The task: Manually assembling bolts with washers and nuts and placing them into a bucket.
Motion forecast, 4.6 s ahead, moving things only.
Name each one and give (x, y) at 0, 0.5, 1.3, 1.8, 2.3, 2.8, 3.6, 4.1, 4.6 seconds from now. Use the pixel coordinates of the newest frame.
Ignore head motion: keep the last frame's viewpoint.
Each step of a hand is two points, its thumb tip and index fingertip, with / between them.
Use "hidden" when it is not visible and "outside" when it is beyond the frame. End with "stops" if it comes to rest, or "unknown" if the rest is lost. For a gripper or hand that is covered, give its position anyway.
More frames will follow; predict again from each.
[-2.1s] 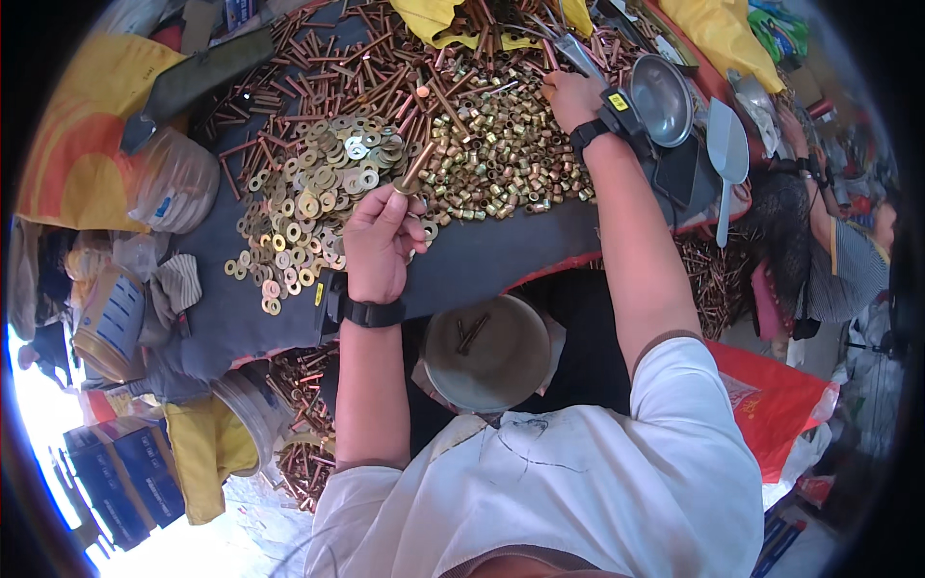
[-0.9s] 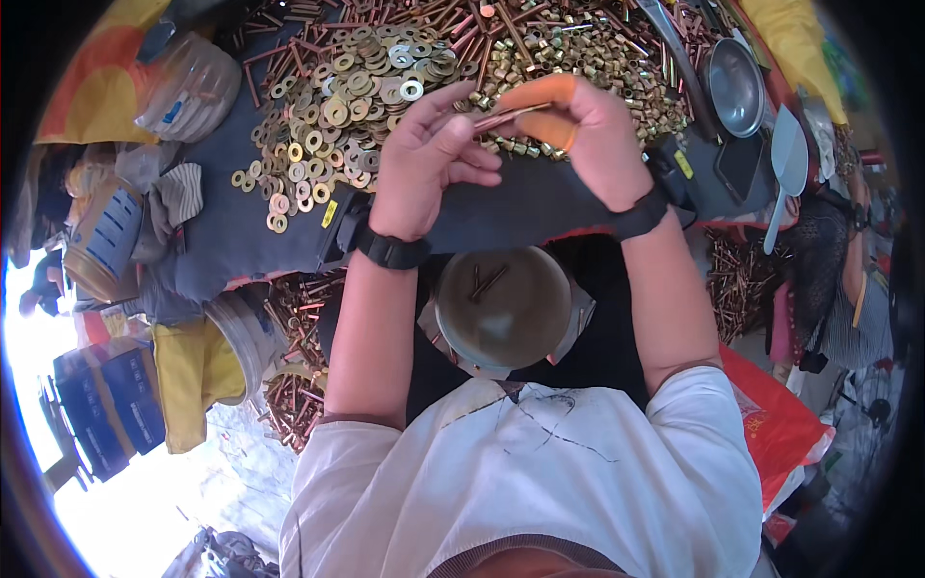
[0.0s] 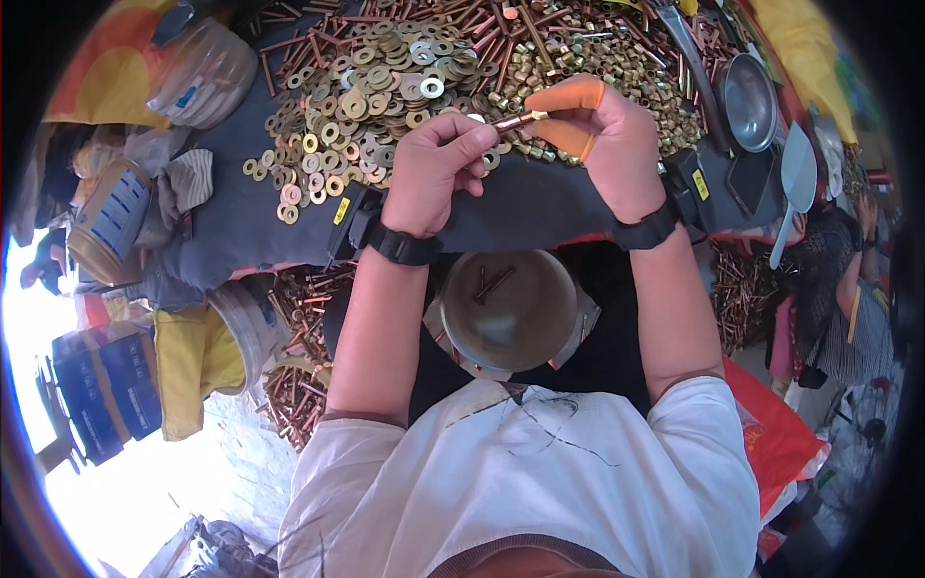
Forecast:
copper-colored bolt with washer: (499, 129) (500, 128) (494, 123) (465, 104) (527, 276) hidden hidden hidden hidden
copper-colored sleeve tube: (510, 124) (512, 123) (502, 119) (467, 101) hidden hidden hidden hidden hidden
brass cone nut: (538, 116) (539, 114) (527, 108) (481, 84) hidden hidden hidden hidden hidden
copper-colored bolt: (533, 35) (533, 35) (533, 35) (533, 35) (533, 35) (502, 25) (480, 77) (472, 93) (522, 101)
left hand: (488, 129)/(487, 135) (489, 130)/(488, 136) (481, 126)/(485, 134) (444, 111)/(461, 122) (521, 199)/(533, 176) (499, 149)/(512, 136) (450, 103)/(475, 106) (441, 106)/(457, 115) (491, 110)/(498, 117)
right hand: (540, 124)/(541, 100) (549, 118)/(550, 107) (616, 73)/(506, 84) (650, 72)/(515, 73) (565, 60)/(563, 53) (515, 28)/(514, 12) (498, 73)/(510, 27) (521, 115)/(529, 90) (526, 113)/(514, 91)

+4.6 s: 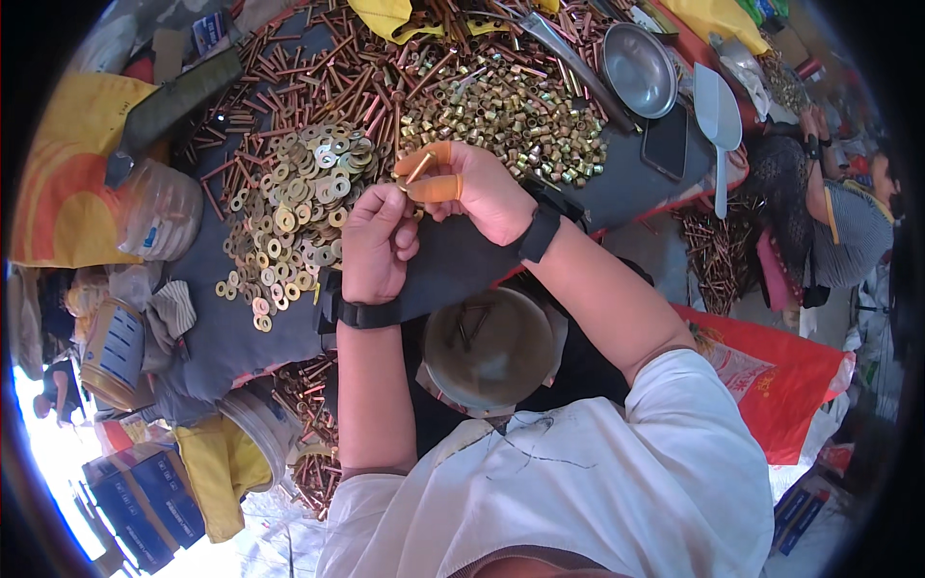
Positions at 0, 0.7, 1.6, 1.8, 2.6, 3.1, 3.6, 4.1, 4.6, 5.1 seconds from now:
copper-colored bolt: (415, 172) (352, 177) (388, 205) (392, 203) (407, 189) (410, 203) (407, 205) (411, 190) (413, 196) (417, 197)
flat brass washer: (403, 185) (354, 193) hidden hidden hidden hidden hidden hidden hidden hidden
copper-colored sleeve tube: hidden (469, 58) (421, 178) (416, 182) (423, 177) (431, 194) (438, 190) (429, 184) (413, 195) (420, 197)
brass cone nut: hidden hidden hidden hidden (438, 158) (444, 184) (445, 178) (447, 172) (441, 181) (435, 189)
left hand: (390, 191)/(398, 195) (344, 196)/(357, 195) (391, 192)/(400, 190) (386, 194)/(397, 201) (397, 192)/(405, 202) (408, 204)/(410, 213) (420, 199)/(421, 207) (401, 200)/(404, 207) (394, 204)/(394, 211) (397, 203)/(402, 210)
right hand: (415, 185)/(403, 167) (512, 41)/(501, 37) (431, 175)/(418, 161) (454, 166)/(451, 143) (446, 166)/(431, 147) (450, 189)/(442, 175) (460, 179)/(461, 162) (449, 179)/(441, 163) (434, 176)/(443, 171) (449, 179)/(447, 168)

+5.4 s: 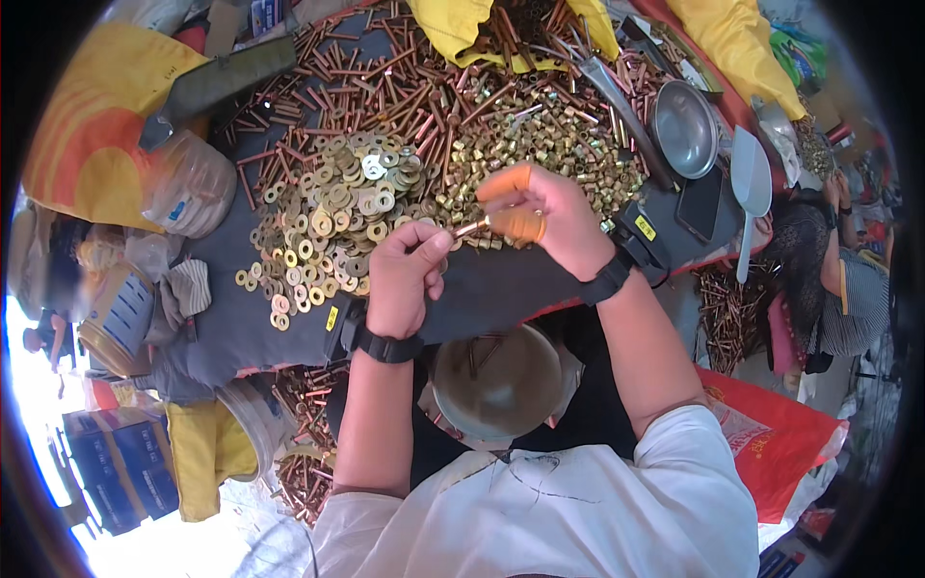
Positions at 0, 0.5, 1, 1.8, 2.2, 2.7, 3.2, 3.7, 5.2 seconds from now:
copper-colored bolt: (462, 231) (461, 230) (466, 229) (468, 232) (471, 239) (500, 340) hidden hidden hidden
copper-colored sleeve tube: (470, 228) (469, 228) (473, 226) (475, 229) (477, 237) (505, 341) hidden hidden hidden
brass cone nut: (488, 221) (487, 223) (493, 218) (492, 223) (497, 230) (529, 349) hidden hidden hidden
bunch of long copper-colored bolts: hidden hidden hidden hidden hidden hidden hidden (280, 147) (426, 171)
left hand: (443, 234)/(442, 238) (444, 232)/(443, 238) (451, 233)/(450, 238) (454, 234)/(453, 243) (453, 246)/(451, 255) (470, 319)/(477, 300) (275, 165)/(260, 167) (298, 159)/(278, 162) (354, 194)/(361, 187)
right hand: (494, 219)/(493, 205) (492, 225)/(492, 207) (495, 226)/(488, 205) (493, 233)/(485, 208) (494, 241)/(489, 222) (526, 191)/(502, 194) (487, 225)/(483, 214) (479, 232)/(477, 220) (440, 261)/(435, 247)

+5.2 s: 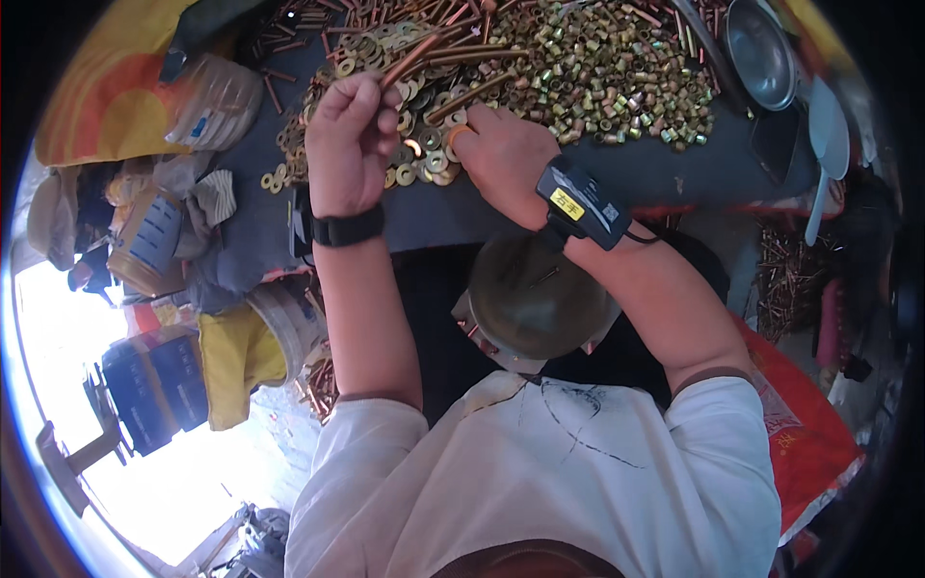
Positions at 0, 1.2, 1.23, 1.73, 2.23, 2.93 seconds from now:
copper-colored bolt: (405, 65) (492, 85) (499, 81) (509, 76) (501, 71) (480, 98)
flat brass washer: (454, 139) (511, 60) (504, 68) (493, 92) (486, 87) hidden
copper-colored sleeve tube: hidden hidden hidden hidden (611, 6) (515, 63)
left hand: (367, 82)/(377, 76) (467, 97)/(487, 91) (469, 99)/(491, 97) (476, 95)/(490, 103) (467, 89)/(481, 96) (455, 81)/(486, 75)
right hand: (474, 156)/(468, 141) (514, 71)/(509, 45) (509, 76)/(504, 50) (637, 21)/(643, 5) (616, 17)/outside (503, 81)/(502, 62)

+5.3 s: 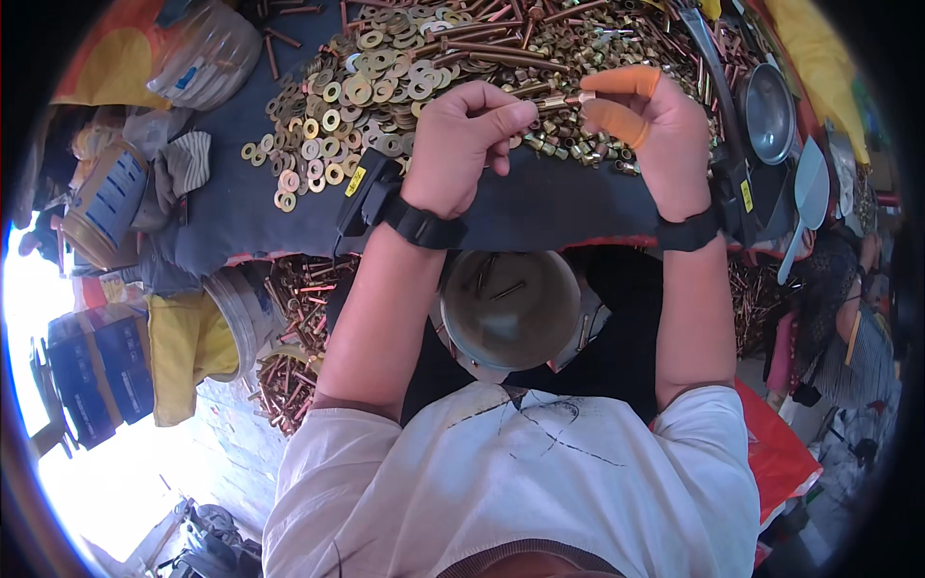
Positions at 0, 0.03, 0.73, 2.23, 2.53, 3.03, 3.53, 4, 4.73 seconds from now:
copper-colored bolt: (543, 105) (542, 105) (541, 106) hidden (536, 304) hidden hidden hidden hidden
copper-colored bolt: hidden hidden hidden (514, 59) (414, 55) (447, 58) (542, 77) (519, 70) (509, 59)
flat brass washer: hidden hidden hidden hidden (473, 141) (506, 112) (547, 78) (504, 86) (495, 76)
curved metal hand rake: (711, 61) (711, 61) (711, 61) (711, 61) (711, 61) (711, 61) (711, 61) (710, 48) (696, 94)
left hand: (531, 106)/(523, 115) (529, 104)/(521, 115) (526, 104)/(520, 117) (507, 95)/(503, 69) (412, 48)/(393, 27) (396, 68)/(402, 54) (502, 95)/(519, 94) (492, 87)/(504, 92) (483, 81)/(494, 84)
right hand: (586, 107)/(589, 83) (583, 107)/(588, 83) (587, 106)/(592, 81) (648, 70)/(599, 62) (487, 163)/(489, 147) (546, 99)/(528, 77) (564, 91)/(549, 63) (713, 91)/(732, 68) (694, 160)/(718, 151)

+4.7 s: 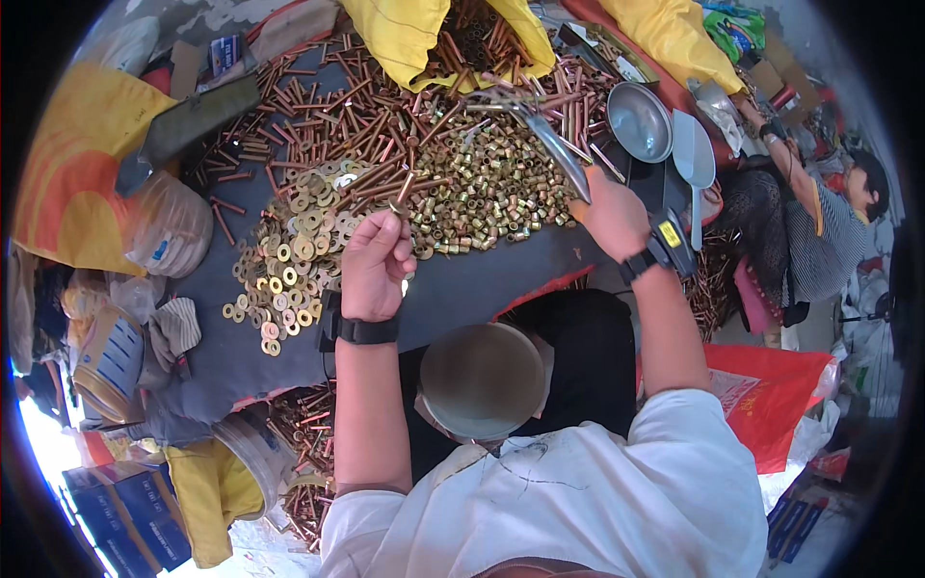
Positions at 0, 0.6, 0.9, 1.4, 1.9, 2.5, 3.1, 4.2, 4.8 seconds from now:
copper-colored bolt: (403, 192) (405, 200) (420, 195) (419, 193) (423, 200) (431, 195) (436, 198) (450, 202) (429, 200)
flat brass washer: (397, 210) (398, 215) (412, 208) (411, 207) (415, 214) (421, 209) (427, 211) (437, 215) (420, 214)
curved metal hand rake: (554, 147) (544, 112) (539, 96) (531, 72) (496, 19) (482, 34) (541, 62) outside (517, 57)
left hand: (390, 217)/(399, 216) (390, 222)/(398, 220) (402, 218)/(410, 217) (403, 217)/(411, 217) (405, 222)/(410, 221) (412, 217)/(420, 220) (413, 218)/(422, 222) (420, 223)/(426, 226) (409, 222)/(417, 224)
right hand: (575, 199)/(592, 181) (452, 35)/(471, 21) (475, 20)/(494, 9) (576, 115)/(572, 95) (509, 46)/(521, 32) (521, 53)/(522, 48) (587, 118)/(586, 95) (503, 20)/(505, 16) (564, 96)/(557, 73)

